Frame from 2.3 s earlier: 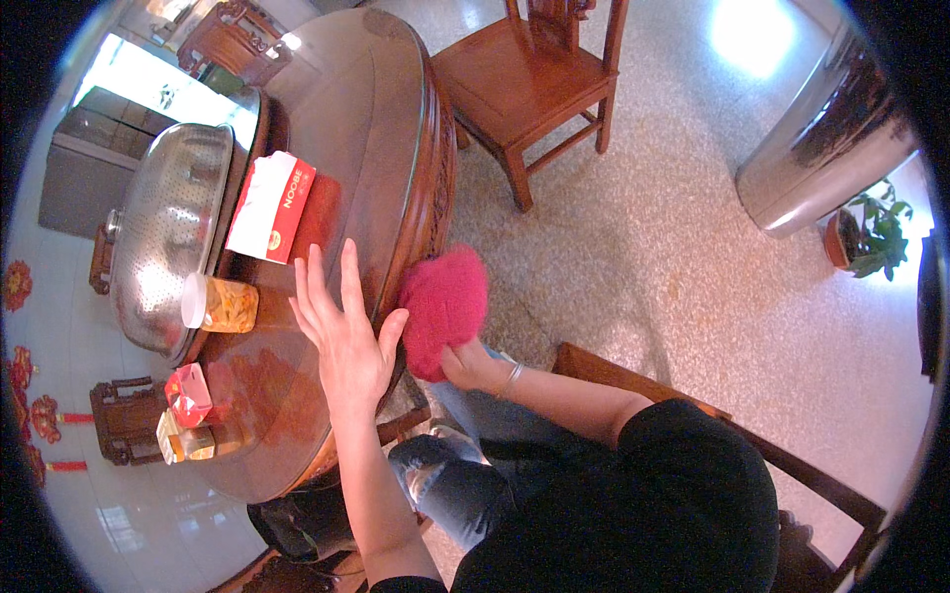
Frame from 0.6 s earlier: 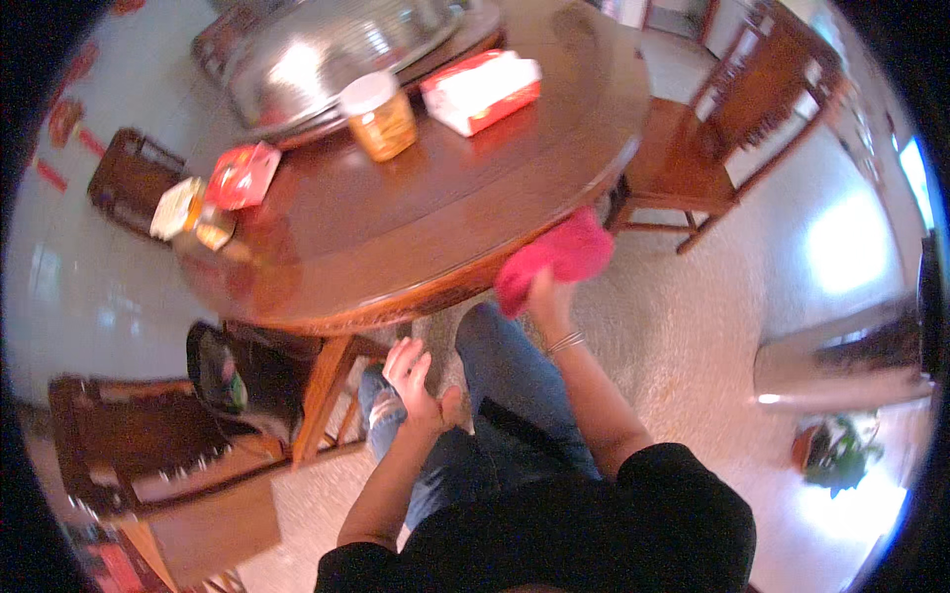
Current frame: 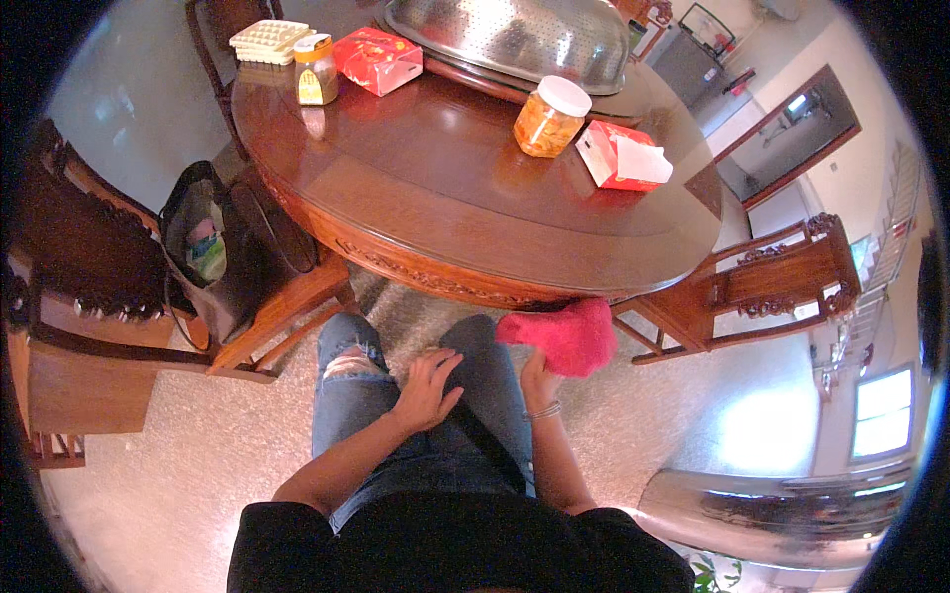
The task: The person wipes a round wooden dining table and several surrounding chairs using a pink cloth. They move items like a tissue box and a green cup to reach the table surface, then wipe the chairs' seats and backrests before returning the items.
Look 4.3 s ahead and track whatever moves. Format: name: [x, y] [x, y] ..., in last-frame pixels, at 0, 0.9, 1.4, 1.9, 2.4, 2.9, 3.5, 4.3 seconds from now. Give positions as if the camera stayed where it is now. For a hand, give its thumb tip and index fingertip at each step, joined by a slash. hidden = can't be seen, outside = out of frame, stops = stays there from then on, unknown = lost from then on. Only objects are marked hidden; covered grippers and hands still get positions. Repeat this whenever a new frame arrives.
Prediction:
pink cloth: [564, 335] [417, 298] [597, 328] [461, 315] [457, 324] [396, 294] [374, 272] [292, 308]
left hand: [459, 391]/[458, 355] [440, 379]/[427, 350] [454, 379]/[447, 343] [441, 365]/[427, 334] [443, 364]/[439, 338] [390, 329]/[384, 316] [383, 261]/[390, 245] [321, 312]/[304, 302]
right hand: [537, 335]/[543, 321] [409, 308]/[418, 294] [564, 315]/[577, 298] [430, 325]/[438, 294] [440, 325]/[435, 304] [385, 318]/[377, 293] [451, 362]/[437, 351] [519, 223]/[530, 186]

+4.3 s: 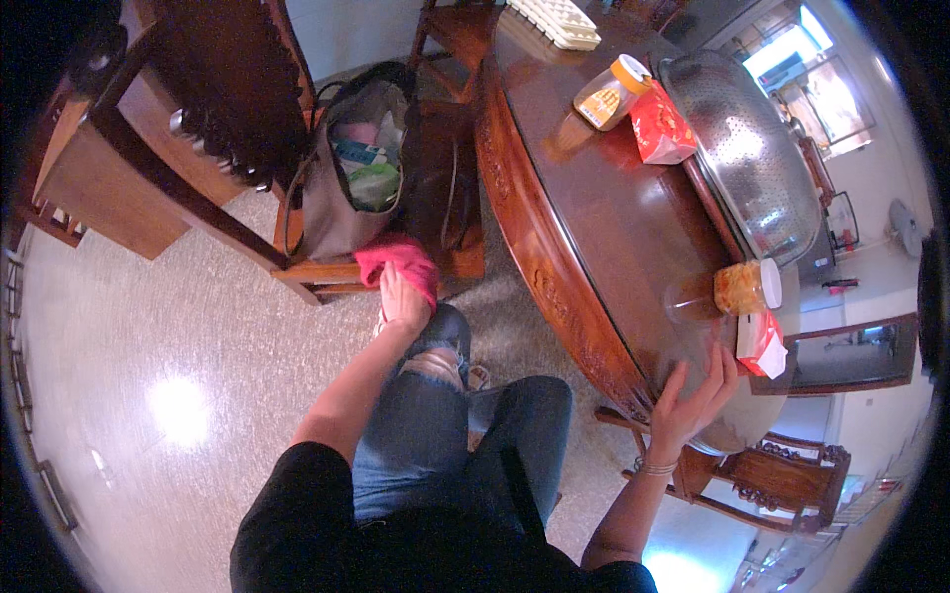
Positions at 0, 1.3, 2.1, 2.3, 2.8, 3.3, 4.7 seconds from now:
pink cloth: [399, 265] hidden [428, 295] [495, 332] [623, 479] outside [474, 563]
left hand: [426, 289]/[414, 267] [457, 146]/[450, 131] [493, 301]/[497, 277] [506, 345]/[511, 322] [610, 461]/[612, 446] [593, 561]/[615, 568] [621, 496]/[621, 519]
right hand: [688, 365]/[717, 346] [675, 394]/[704, 373] [656, 361]/[696, 331] [661, 409]/[656, 381] [608, 494]/[646, 492] outside [494, 549]/[501, 562]

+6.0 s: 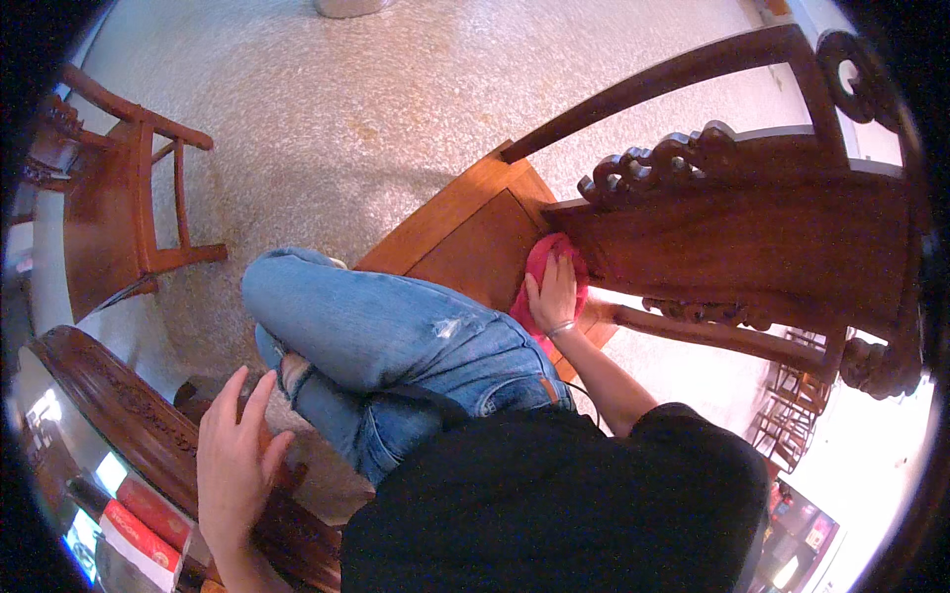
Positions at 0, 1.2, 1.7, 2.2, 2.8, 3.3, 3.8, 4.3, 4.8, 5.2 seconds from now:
pink cloth: [551, 282] [490, 208] [581, 325] [585, 325] [587, 348] [569, 320] [459, 217] [418, 222] [468, 202] [466, 206]
left hand: [279, 440]/[265, 377] [272, 435]/[256, 372] [268, 437]/[253, 374] [267, 438]/[251, 376] [267, 439]/[255, 375] [274, 438]/[258, 373] [289, 425]/[261, 372] [289, 419]/[263, 364] [288, 415]/[260, 363] [291, 409]/[265, 363]
right hand: [523, 278]/[548, 253] [451, 209]/[462, 172] [562, 322]/[587, 300] [596, 289]/[612, 280] [615, 319]/[617, 325] [547, 335]/[563, 309] [417, 228]/[417, 196] [381, 249]/[377, 226] [435, 203]/[437, 178] [434, 205]/[434, 180]

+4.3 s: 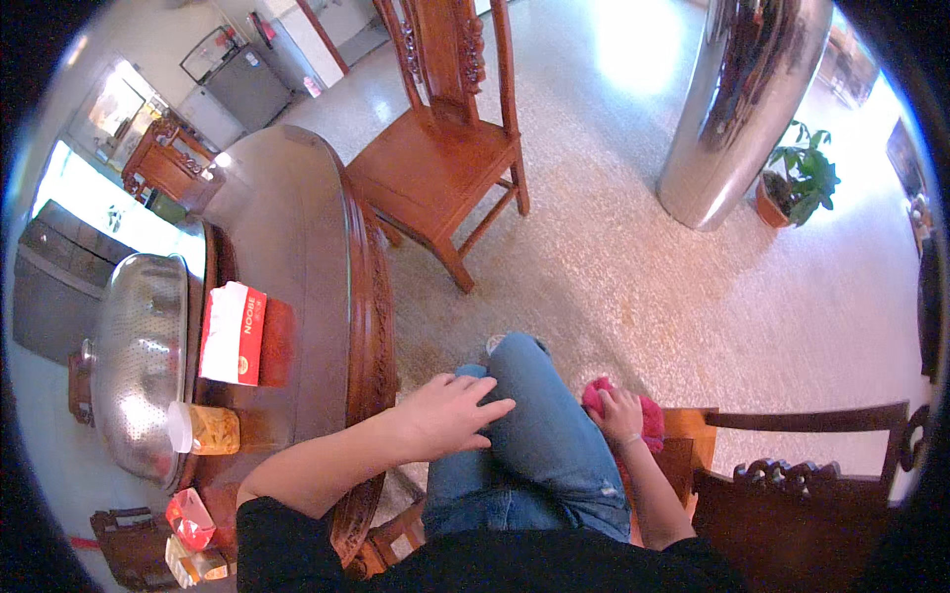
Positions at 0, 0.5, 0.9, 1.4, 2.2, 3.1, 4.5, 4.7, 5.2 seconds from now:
pink cloth: [626, 415] [662, 430] [659, 431] [657, 429] [640, 422] [637, 414] [638, 426] [667, 428] [637, 416]
right hand: [591, 410]/[602, 394] [644, 413]/[659, 398] [642, 414]/[657, 398] [637, 416]/[651, 399] [601, 389]/[616, 391] [591, 395]/[603, 393] [610, 407]/[612, 399] [640, 402]/[646, 400] [579, 398]/[590, 401]

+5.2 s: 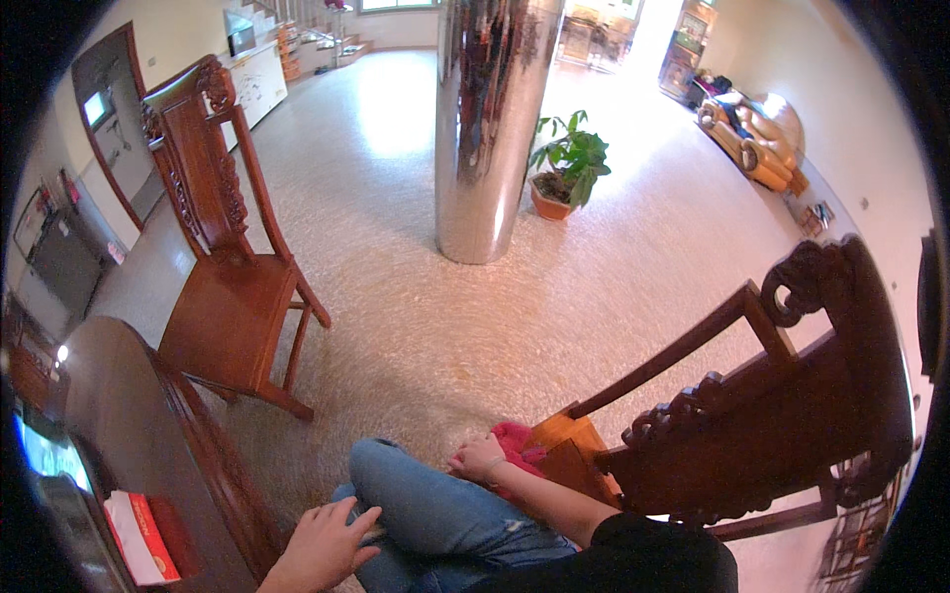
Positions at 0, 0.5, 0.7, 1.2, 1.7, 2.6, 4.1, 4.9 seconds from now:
pink cloth: [514, 449] [498, 453] [497, 455] [542, 435] [487, 457] [560, 418] [531, 444] [557, 424]
right hand: [452, 464]/[465, 460] [433, 470]/[441, 468] [455, 461]/[467, 460] [486, 442]/[500, 436] [424, 466]/[431, 466] [534, 421]/[542, 417] [475, 448]/[489, 440] [523, 429]/[531, 425]

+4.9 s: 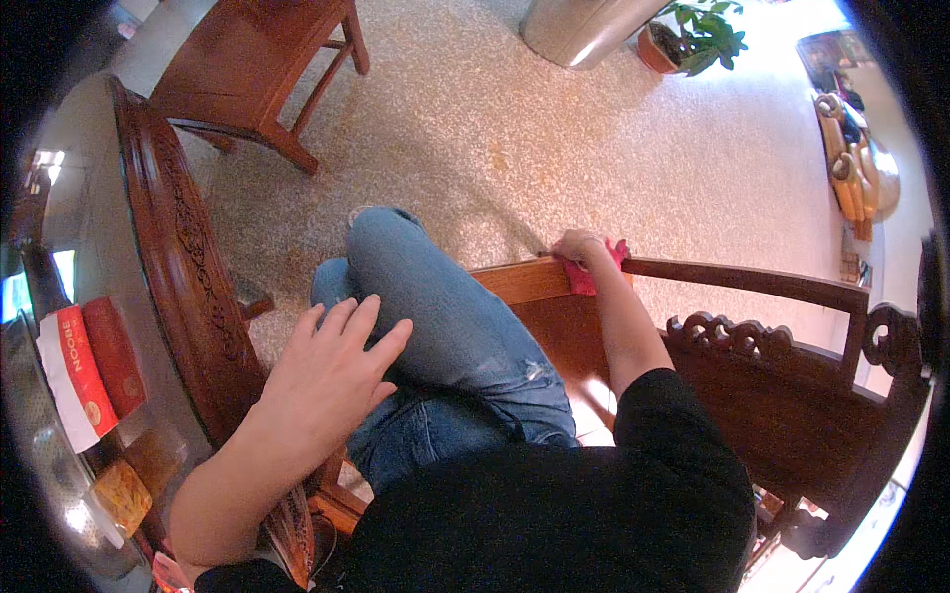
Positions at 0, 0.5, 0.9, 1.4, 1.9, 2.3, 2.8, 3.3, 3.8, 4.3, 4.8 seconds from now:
pink cloth: [589, 265] [517, 275] [531, 276] [539, 268] [543, 281] [370, 65] [333, 2] [296, 14] [268, 83] [267, 11] [203, 57]
left hand: [387, 387]/[405, 324] [397, 394]/[414, 332] [384, 390]/[398, 321] [385, 351]/[373, 267] [281, 147]/[299, 112] [178, 9]/[181, 3] [167, 17]/[165, 13] [179, 9]/[173, 9] [194, 5]/[187, 7] [176, 19]/[175, 20] [175, 20]/[174, 21]
right hand: [554, 253]/[562, 252] [458, 264]/[473, 263] [489, 261]/[501, 259] [518, 272]/[527, 265] [521, 271]/[534, 279] [370, 35]/[377, 53] [308, 19]/outside [273, 36]/[280, 19] [276, 75]/[278, 60] [237, 24]/outside [187, 88]/[184, 77]

